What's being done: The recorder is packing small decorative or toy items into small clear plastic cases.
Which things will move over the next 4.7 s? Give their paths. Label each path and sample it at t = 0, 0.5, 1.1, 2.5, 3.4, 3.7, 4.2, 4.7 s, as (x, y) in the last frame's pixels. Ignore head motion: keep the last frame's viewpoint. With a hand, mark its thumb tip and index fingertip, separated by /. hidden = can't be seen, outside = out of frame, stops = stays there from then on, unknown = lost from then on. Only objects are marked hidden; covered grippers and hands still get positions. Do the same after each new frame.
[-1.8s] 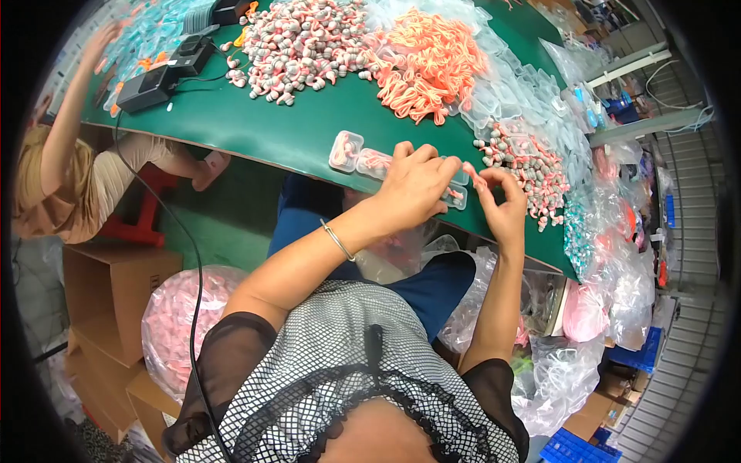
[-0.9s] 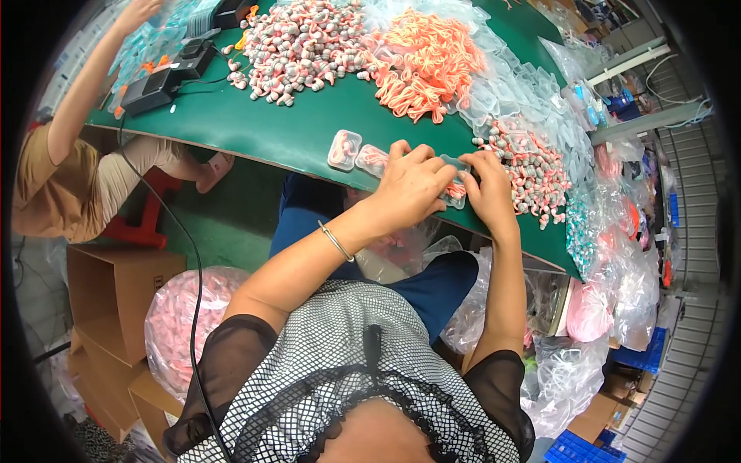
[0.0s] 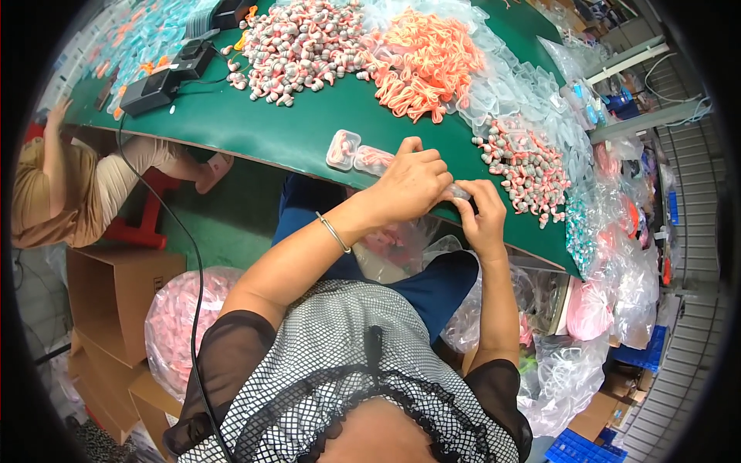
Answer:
small clear plastic case: (456, 192) (449, 187) (429, 185) hidden hidden hidden hidden hidden
small clear plastic case: hidden hidden (455, 157) (464, 184) (464, 185) (466, 192) (461, 186) (459, 186)
coiled orange cord: hidden hidden hidden hidden hidden (442, 113) (469, 180) (457, 190)
left hand: (448, 199)/(440, 184) (432, 196)/(443, 171) (411, 172)/(419, 154) (454, 182)/(452, 176) (446, 194)/(453, 175) (447, 199)/(452, 179) (442, 200)/(452, 173) (442, 201)/(448, 183)
right hand: (456, 199)/(461, 184) (469, 168)/(471, 156) (466, 180)/(468, 173) (473, 196)/(473, 186) (471, 154)/(471, 147) (442, 117)/(450, 110) (482, 186)/(480, 181) (469, 192)/(469, 186)

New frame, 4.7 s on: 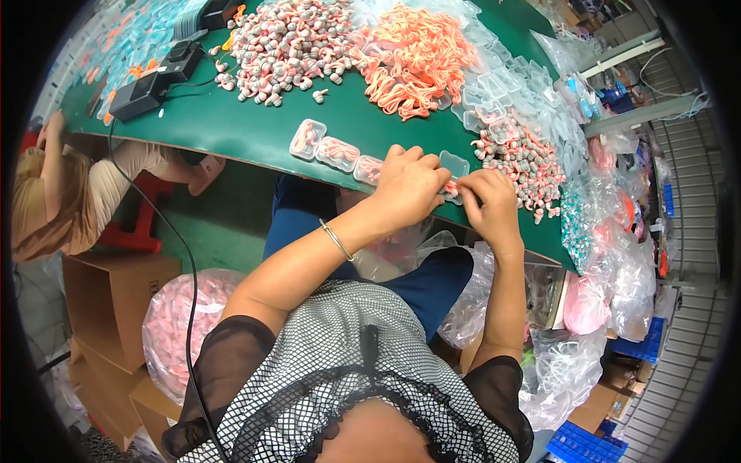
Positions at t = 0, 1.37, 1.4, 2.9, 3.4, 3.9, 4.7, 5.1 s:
small clear plastic case: (453, 183) (446, 173) (439, 174) hidden hidden hidden hidden hidden
left hand: (436, 199)/(441, 180) (367, 171)/(373, 124) (359, 173)/(366, 127) (385, 231)/(385, 230) (375, 237)/(371, 226) (367, 225)/(372, 218) (397, 137)/(402, 116) (392, 141)/(396, 127)
right hand: (463, 189)/(462, 183) (446, 184)/(451, 164) (439, 184)/(444, 161) (360, 249)/(361, 232) (363, 247)/(366, 237) (429, 247)/(426, 240) (448, 245)/(444, 230) (478, 146)/(479, 134)

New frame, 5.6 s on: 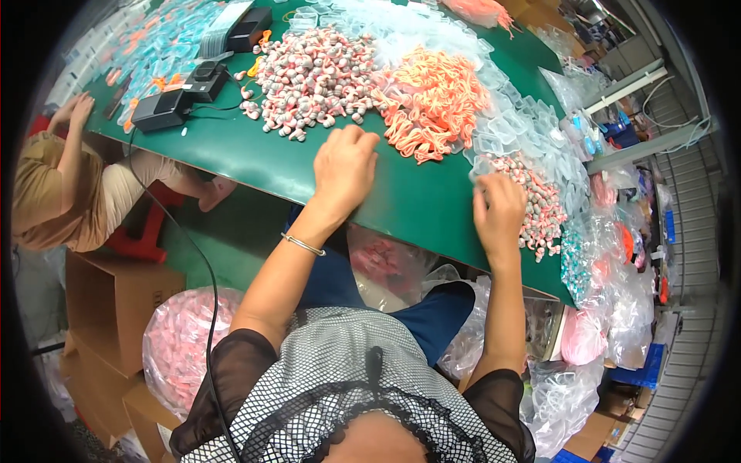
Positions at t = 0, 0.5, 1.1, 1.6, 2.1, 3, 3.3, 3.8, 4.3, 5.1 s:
small clear plastic case: (480, 170) (437, 198) (437, 198) (437, 198) (433, 203) (427, 201) (429, 200) (428, 208) (370, 176) (352, 178)
coiled orange cord: hidden hidden hidden hidden (437, 151) (426, 201) (426, 203) hidden hidden hidden
left hand: (377, 158)/(377, 146) (380, 168)/(382, 159) (404, 186)/(401, 180) (425, 204)/(423, 194) (417, 215)/(426, 188) (416, 218)/(418, 188) (418, 220)/(423, 182) (417, 216)/(418, 199) (357, 184)/(363, 166) (362, 117)/(357, 113)
right hand: (479, 190)/(481, 182) (475, 207)/(468, 201) (486, 199)/(488, 195) (441, 212)/(439, 208) (435, 157)/(435, 150) (442, 198)/(440, 188) (444, 191)/(448, 179) (427, 216)/(430, 201) (480, 168)/(489, 155) (495, 175)/(500, 166)

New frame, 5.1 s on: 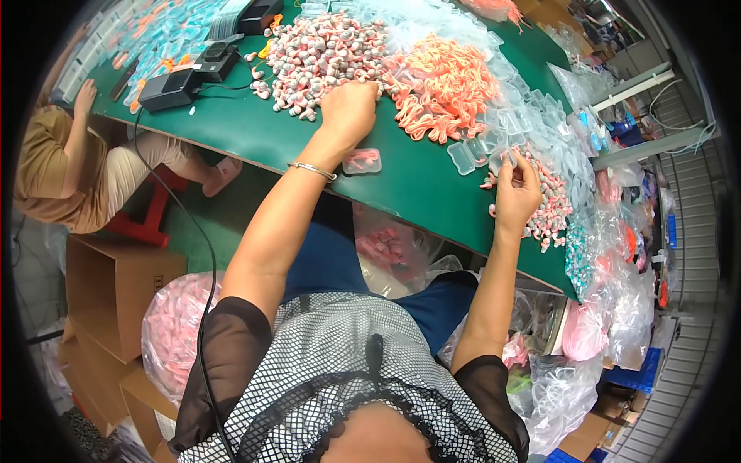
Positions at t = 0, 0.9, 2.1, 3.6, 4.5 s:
small clear plastic case: (505, 162) (438, 185) (448, 192) (447, 196) (447, 208)
left hand: (371, 101)/(366, 97) (405, 149)/(408, 143) (442, 218)/(441, 194) (434, 219)/(435, 198) (436, 216)/(442, 190)
right hand: (503, 163)/(508, 154) (483, 155)/(481, 148) (462, 194)/(459, 185) (459, 208)/(457, 199) (449, 220)/(453, 205)

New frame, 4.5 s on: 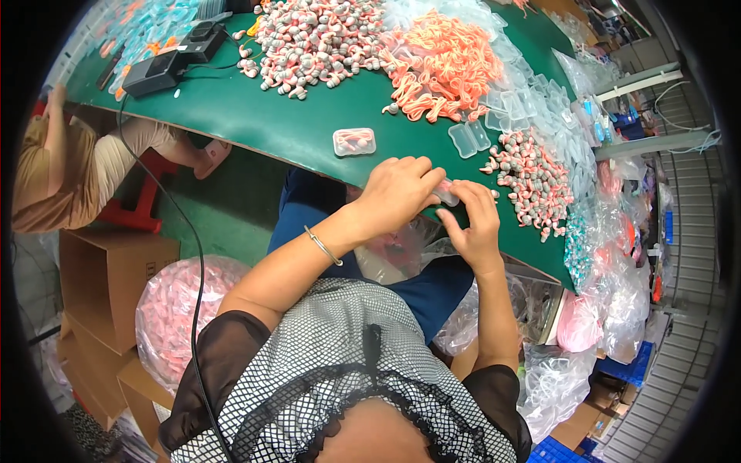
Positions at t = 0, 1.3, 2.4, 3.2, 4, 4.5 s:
small clear plastic case: (446, 192) (360, 166) stops
small clear plastic case: (469, 138) (450, 153) (456, 157) (457, 154) (453, 162) (452, 162)
coiled orange cord: hidden (480, 116) (480, 116) (479, 113) (448, 166) (451, 168)
left hand: (434, 201)/(441, 174) (387, 100)/(378, 97) (443, 169)/(438, 161) (439, 175)/(447, 152) (434, 182)/(439, 156) (434, 182)/(439, 156)
right hand: (448, 204)/(453, 190) (440, 155)/(441, 147) (454, 173)/(460, 168) (482, 120)/(479, 112) (460, 171)/(456, 162) (469, 157)/(467, 147)

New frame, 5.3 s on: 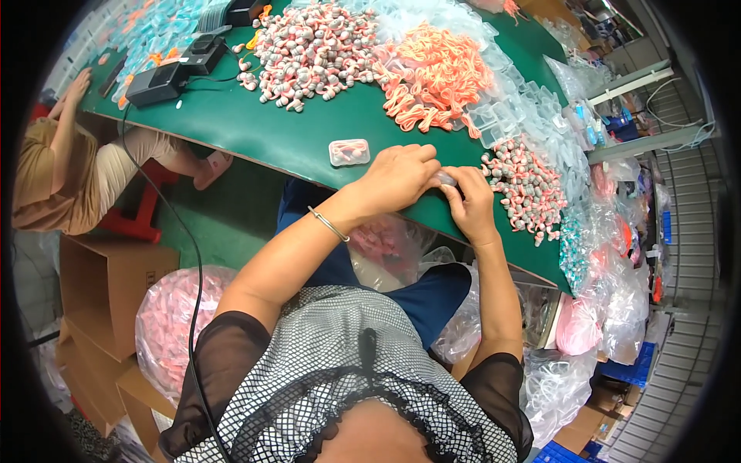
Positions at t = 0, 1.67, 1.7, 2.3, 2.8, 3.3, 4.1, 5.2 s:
small clear plastic case: (445, 178) (384, 175) stops
coiled orange cord: (471, 126) (471, 126) (471, 126) (471, 126) (471, 126) (467, 125) (443, 193) (443, 201)
gray and pink earplug: hidden (475, 175) (475, 175) (471, 178) (441, 200) (441, 199) hidden hidden
left hand: (433, 184)/(434, 171) (350, 105)/(353, 94) (352, 106)/(355, 98) (437, 190)/(439, 183) (431, 201)/(433, 192) (429, 208)/(431, 193) (430, 210)/(443, 177) (429, 210)/(440, 183)
right hand: (442, 186)/(446, 173) (470, 172)/(472, 166) (481, 167)/(483, 162) (472, 178)/(467, 169) (445, 201)/(445, 196) (468, 138)/(469, 132) (457, 199)/(452, 192) (448, 212)/(456, 190)

